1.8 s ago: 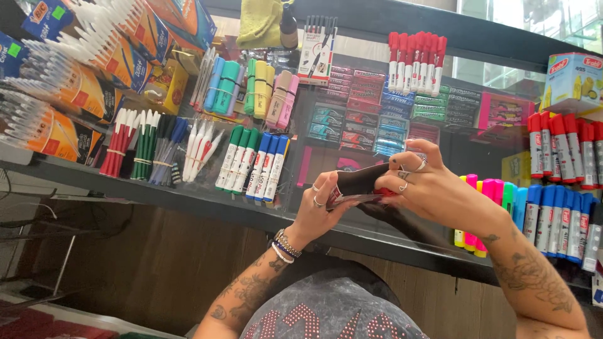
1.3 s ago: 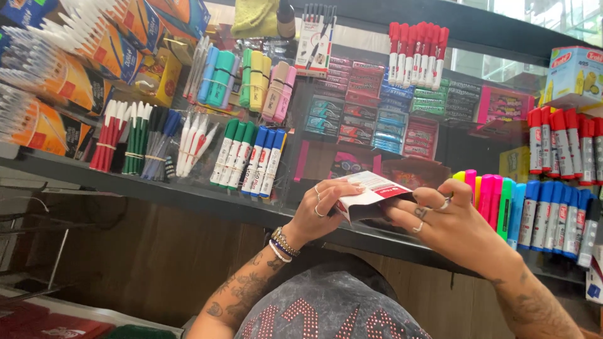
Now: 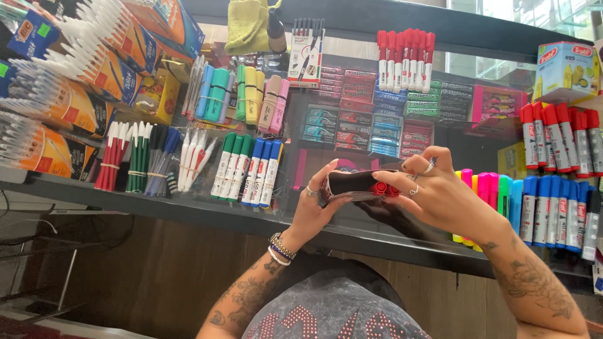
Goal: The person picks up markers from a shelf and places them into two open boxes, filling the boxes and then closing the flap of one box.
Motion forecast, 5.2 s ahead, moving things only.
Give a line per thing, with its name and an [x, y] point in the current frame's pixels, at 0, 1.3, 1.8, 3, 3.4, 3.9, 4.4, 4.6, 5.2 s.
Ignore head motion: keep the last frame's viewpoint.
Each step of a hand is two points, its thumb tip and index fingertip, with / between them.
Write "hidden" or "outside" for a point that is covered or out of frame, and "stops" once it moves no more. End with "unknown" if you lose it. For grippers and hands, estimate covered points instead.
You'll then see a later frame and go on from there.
red-capped marker: [428, 62] [428, 62] [428, 62] [380, 190] stops
right hand: [390, 197]/[377, 172] [372, 196]/[372, 184] [438, 50]/[446, 46] [377, 199]/[368, 182] [379, 198]/[365, 178] [372, 202]/[363, 183] [370, 200]/[363, 175] [368, 199]/[364, 176] [371, 210]/[370, 179]

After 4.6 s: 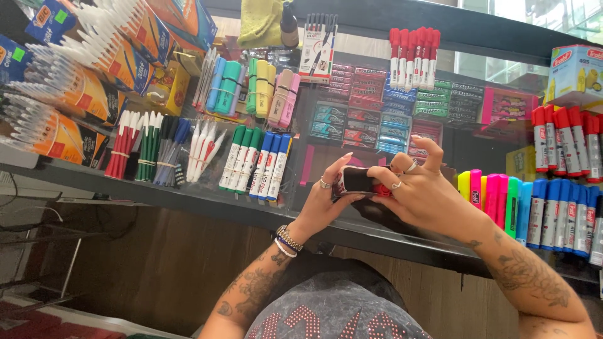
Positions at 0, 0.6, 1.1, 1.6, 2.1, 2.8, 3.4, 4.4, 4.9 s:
red and white marker box: [363, 182] [368, 181] [379, 178] [379, 180] [361, 180] stops
red-capped marker: hidden [395, 185] [411, 183] [411, 184] hidden hidden hidden hidden hidden
red-capped marker: hidden [381, 186] [399, 185] [399, 186] hidden hidden hidden [397, 191] hidden
red-capped marker: [432, 58] [432, 58] [433, 60] [497, 17] [397, 180] [376, 192] [376, 193] [373, 189] [371, 189]
right hand: [374, 196]/[371, 173] [378, 206]/[378, 176] [432, 63]/[447, 52] [478, 29]/outside [370, 190]/[380, 179] [360, 191]/[367, 181] [368, 200]/[360, 181] [367, 201]/[368, 179] [371, 197]/[366, 181]

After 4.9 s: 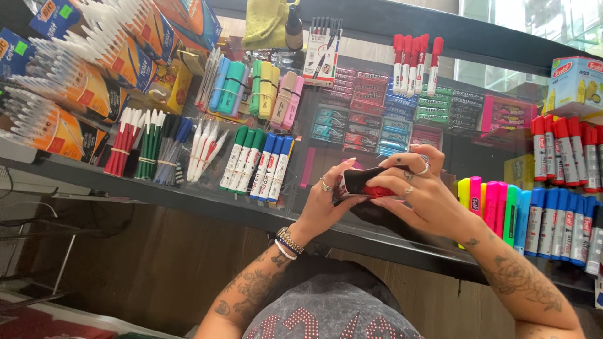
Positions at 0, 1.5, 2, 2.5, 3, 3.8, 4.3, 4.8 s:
red and white marker box: [366, 184] [364, 189] [365, 191] [367, 190] [366, 190] [380, 186] [380, 187] [385, 181]
left hand: [365, 199]/[351, 161] [363, 202]/[355, 167] [365, 204]/[356, 168] [364, 203]/[357, 168] [367, 205]/[358, 169] [366, 201]/[358, 168] [367, 200]/[359, 172] [372, 200]/[362, 168]
right hand: [373, 200]/[369, 184] [367, 203]/[375, 193] [369, 206]/[374, 194] [366, 202]/[377, 194] [363, 209]/[379, 192] [394, 205]/[396, 183] [418, 200]/[421, 148] [432, 65]/[447, 52]

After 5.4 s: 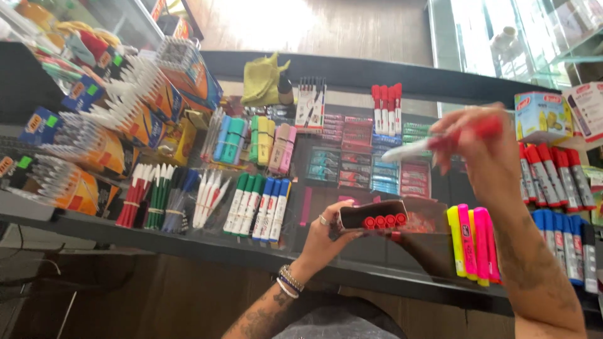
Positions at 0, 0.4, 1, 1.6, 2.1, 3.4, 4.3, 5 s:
red and white marker box: [372, 217] [366, 212] [350, 218] [349, 221] [355, 221] [349, 225] [356, 222] [373, 217]
red-capped marker: [441, 140] [389, 227] [353, 226] [354, 227] [355, 228] [358, 231] [361, 230] [361, 222]
right hand: [461, 128]/[454, 132] [407, 238]/[399, 227] [363, 228]/[347, 226] [362, 231]/[345, 228] [364, 234]/[351, 219] [362, 236]/[353, 225] [357, 239]/[348, 215] [396, 108]/[410, 101]

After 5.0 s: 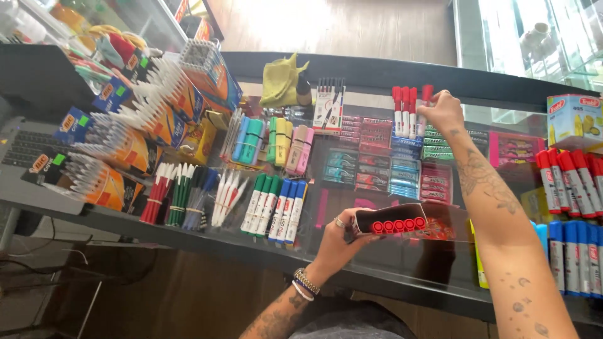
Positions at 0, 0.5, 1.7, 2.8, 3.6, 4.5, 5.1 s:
red and white marker box: [390, 222] [388, 220] [367, 227] [387, 224] [388, 231] [387, 229] [382, 233]
red-capped marker: [419, 222] [419, 221] hidden [417, 223] [421, 234] hidden hidden
red-capped marker: [409, 224] [408, 223] hidden [408, 225] [410, 237] [400, 234] hidden
red-capped marker: [399, 225] [398, 224] hidden [397, 227] [400, 239] [391, 237] hidden
red-capped marker: [388, 226] [387, 225] hidden [386, 227] [390, 239] [380, 238] hidden
red-capped marker: [377, 227] [376, 226] hidden [376, 228] [380, 240] [369, 238] hidden
red-capped marker: [424, 110] [456, 104] [367, 233] [364, 230] [368, 241] hidden hidden
red-capped marker: [413, 113] [413, 113] [413, 113] [413, 113] [441, 116] [385, 224] hidden
left hand: [381, 239]/[370, 214] [379, 238]/[367, 213] [372, 241]/[358, 223] [371, 239]/[363, 214] [373, 243]/[369, 216] [376, 243]/[370, 219] [369, 244]/[363, 227]
right hand: [417, 110]/[432, 102] [446, 112]/[473, 83] [365, 242]/[362, 224] [415, 181]/[407, 176] [436, 124]/[433, 123] [390, 245]/[374, 197] [383, 117]/[412, 101]

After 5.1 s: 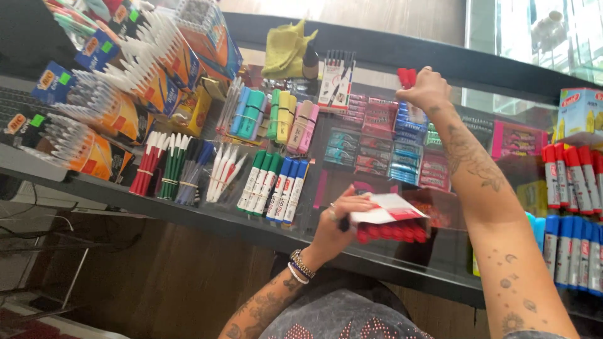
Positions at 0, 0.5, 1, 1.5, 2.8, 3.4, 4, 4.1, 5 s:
red and white marker box: [388, 216] [364, 212] [360, 200] [380, 204] [385, 220] [392, 219] [407, 224] [407, 222] [387, 86]
pair of red-capped markers: [411, 92] [426, 112] [499, 207] [467, 231] [418, 280] [411, 280] [406, 220] [406, 217] hidden
left hand: [373, 226]/[369, 209] [362, 229]/[341, 214] [331, 212]/[326, 199] [374, 224]/[363, 193] [386, 229]/[382, 214] [392, 231]/[386, 209] [385, 230]/[394, 210] [395, 234]/[394, 210] [367, 233]/[362, 205]
right hand: [393, 96]/[424, 81] [415, 113]/[421, 96] [468, 204]/[487, 189] [445, 228]/[435, 200] [401, 293]/[404, 283] [402, 290]/[397, 277] [413, 247]/[416, 204] [413, 239]/[413, 196] [399, 79]/[397, 81]

